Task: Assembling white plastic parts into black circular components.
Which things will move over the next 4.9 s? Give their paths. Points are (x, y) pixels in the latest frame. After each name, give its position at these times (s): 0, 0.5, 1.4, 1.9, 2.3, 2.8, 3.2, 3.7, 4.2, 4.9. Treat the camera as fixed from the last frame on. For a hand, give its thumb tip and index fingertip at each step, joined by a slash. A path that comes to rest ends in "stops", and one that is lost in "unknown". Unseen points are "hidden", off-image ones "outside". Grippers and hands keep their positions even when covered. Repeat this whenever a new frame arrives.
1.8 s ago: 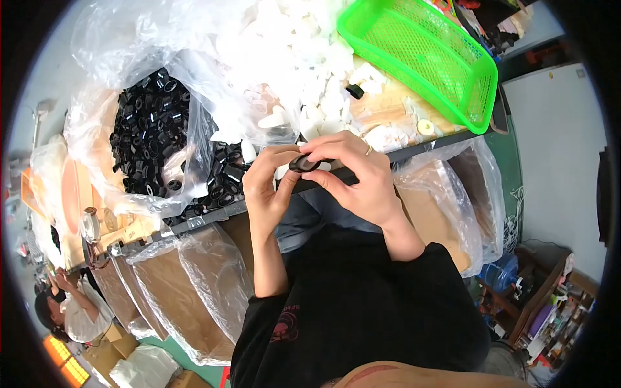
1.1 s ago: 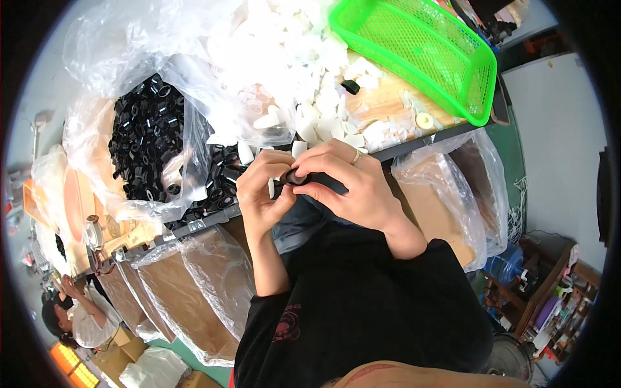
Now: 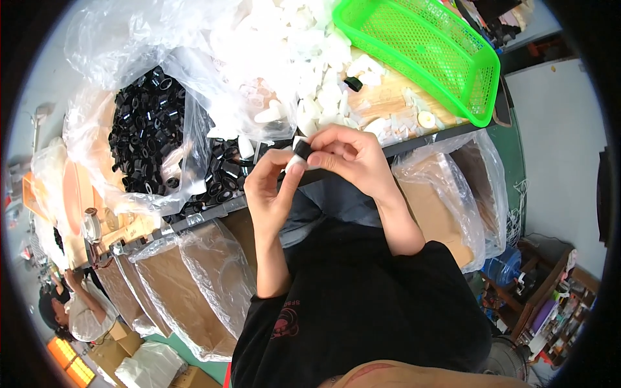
black oval plastic collar: (303, 149) (251, 158) (255, 156) (296, 152) (311, 154) (314, 159) (288, 157) (264, 150) (290, 147) (419, 32)
white tapered plastic insert: (295, 163) (252, 159) (255, 156) (296, 152) (310, 155) (312, 159) (288, 157) (263, 150) (340, 85) (432, 27)
left hand: (301, 166)/(299, 161) (252, 168)/(240, 149) (254, 165)/(246, 148) (296, 162)/(287, 143) (307, 165)/(299, 144) (312, 169)/(303, 149) (287, 168)/(277, 151) (267, 163)/(252, 144) (282, 159)/(276, 142) (178, 150)/(172, 137)
right hand: (312, 162)/(310, 152) (267, 100)/(268, 93) (392, 77)/(391, 72) (382, 98)/(376, 90) (336, 151)/(339, 143) (327, 160)/(322, 157) (318, 123)/(312, 117) (283, 121)/(272, 113) (291, 155)/(287, 141) (422, 64)/(425, 49)

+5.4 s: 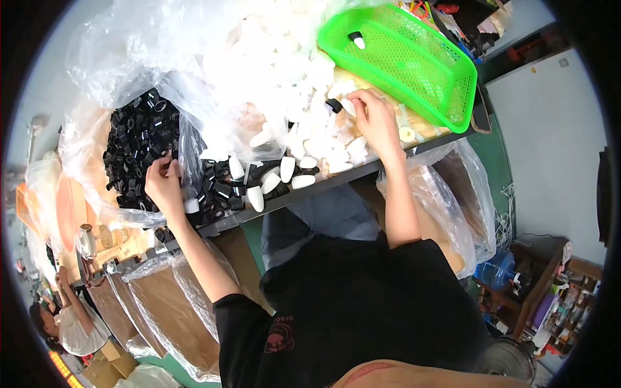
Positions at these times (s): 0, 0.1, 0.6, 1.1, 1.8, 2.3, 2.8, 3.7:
black oval plastic collar: hidden (157, 175) (217, 164) (267, 164) (239, 164) (244, 174) (269, 171) (276, 170)
white tapered plastic insert: (348, 107) (351, 106) (339, 102) (349, 112) (297, 218) (298, 203) (299, 185) (289, 171)
left hand: (173, 162)/(167, 160) (165, 166)/(159, 168) (214, 172)/(209, 151) (259, 172)/(256, 148) (231, 174)/(226, 155) (234, 181)/(230, 162) (259, 180)/(254, 159) (270, 175)/(268, 161)
right hand: (358, 100)/(354, 98) (362, 101)/(359, 98) (349, 110)/(350, 105) (352, 112)/(347, 103) (307, 170)/(297, 163) (304, 227)/(299, 221) (298, 187)/(299, 179) (282, 176)/(287, 170)

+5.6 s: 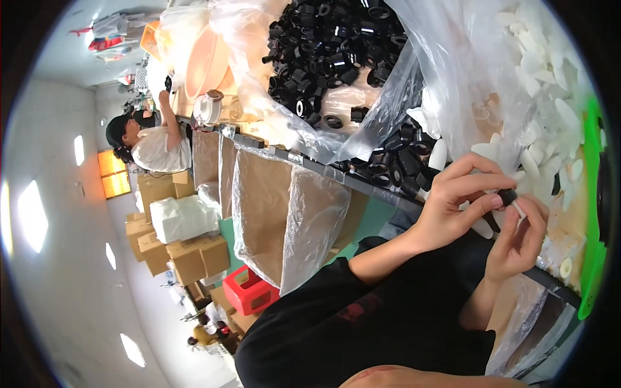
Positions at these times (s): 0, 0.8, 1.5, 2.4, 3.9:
black oval plastic collar: (506, 196) (508, 190) (496, 225) (486, 240) (459, 239)
white tapered plastic insert: (519, 210) (519, 203) (478, 216) (467, 232) (446, 234)
left hand: (494, 203)/(508, 184) (491, 183)/(510, 167) (476, 218)/(478, 212) (469, 241)/(471, 234) (452, 244)/(463, 226)
right hand: (511, 207)/(521, 199) (505, 196)/(525, 182) (480, 237)/(500, 225) (470, 254)/(499, 241) (461, 256)/(466, 253)

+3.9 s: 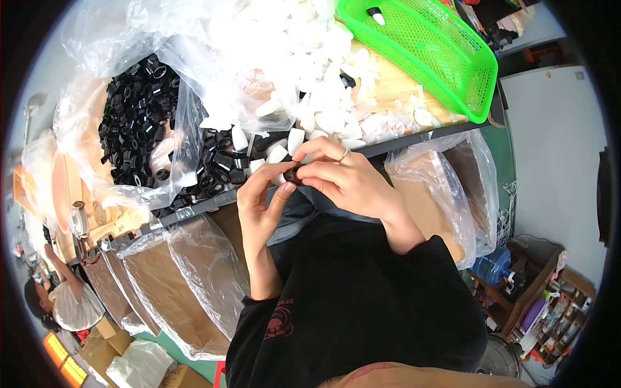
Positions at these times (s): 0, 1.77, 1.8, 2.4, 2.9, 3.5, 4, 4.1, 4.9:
black oval plastic collar: (293, 175) (304, 165) (304, 164) (279, 158) (262, 153) (273, 153) (276, 156) (277, 158) (408, 10)
white tapered plastic insert: (279, 179) hidden hidden (282, 155) (266, 147) hidden hidden hidden (411, 13)
left hand: (295, 184)/(291, 165) (305, 167)/(300, 151) (305, 167)/(299, 151) (281, 164)/(276, 145) (265, 158)/(257, 140) (284, 154)/(276, 135) (283, 157)/(278, 139) (281, 157)/(279, 141) (149, 150)/(149, 147)
right hand: (305, 182)/(304, 176) (321, 165)/(318, 158) (321, 165)/(318, 158) (329, 105)/(321, 97) (261, 89)/(258, 84) (283, 140)/(287, 137) (289, 149)/(290, 139) (288, 152)/(290, 141) (395, 80)/(395, 71)

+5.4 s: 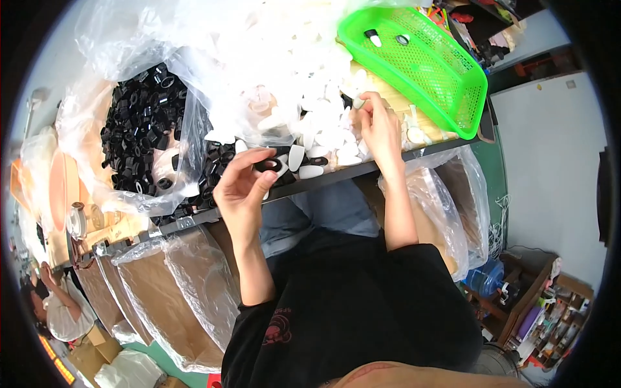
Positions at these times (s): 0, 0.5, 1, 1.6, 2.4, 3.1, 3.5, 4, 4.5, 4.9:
black oval plastic collar: (268, 166) (269, 166) (286, 161) (278, 157) (283, 153) (283, 158) (287, 155) (307, 147) (301, 154) (292, 166)
white tapered plastic insert: hidden hidden hidden hidden (291, 149) (293, 160) (290, 157) (294, 159) (283, 164) (284, 168)
left hand: (275, 173)/(262, 154) (270, 174)/(265, 152) (279, 168)/(278, 148) (270, 165)/(268, 148) (274, 160)/(270, 140) (279, 164)/(274, 144) (270, 163)/(262, 151) (282, 166)/(286, 171) (294, 164)/(292, 164) (294, 174)/(290, 159)
right hand: (362, 113)/(364, 100) (393, 104)/(395, 98) (359, 133)/(357, 124) (354, 112)/(355, 107) (301, 157)/(306, 151) (289, 169)/(297, 154) (297, 166)/(301, 149) (312, 159)/(312, 143) (307, 165)/(302, 155) (300, 179)/(302, 164)

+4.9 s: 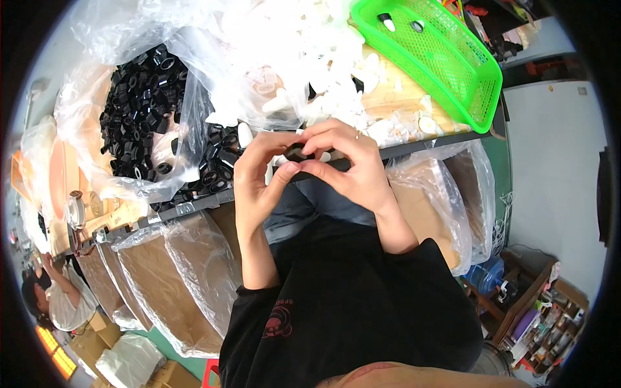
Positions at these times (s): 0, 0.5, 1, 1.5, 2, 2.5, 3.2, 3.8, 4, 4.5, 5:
black oval plastic collar: (297, 152) (288, 160) (279, 149) (300, 152) (312, 159) (314, 158) (264, 142) (286, 140) (293, 147) (421, 36) (445, 44)
white tapered plastic insert: (288, 154) (288, 160) (278, 149) (299, 152) (313, 158) (291, 151) (264, 142) (348, 81) (372, 67) (417, 44) (438, 36)
left hand: (299, 161)/(295, 144) (289, 168)/(281, 149) (281, 160)/(270, 138) (302, 161)/(296, 142) (316, 168)/(308, 145) (315, 165)/(307, 143) (261, 151)/(255, 132) (279, 150)/(275, 134) (280, 152)/(280, 140) (178, 146)/(176, 137) (177, 152)/(171, 146)
right hand: (305, 166)/(308, 151) (331, 145)/(333, 139) (380, 108)/(383, 104) (368, 118)/(362, 109) (323, 164)/(327, 156) (329, 160)/(317, 157) (265, 85)/(265, 83) (293, 153)/(292, 137) (292, 152)/(292, 137) (437, 67)/(442, 56) (385, 82)/(383, 68)

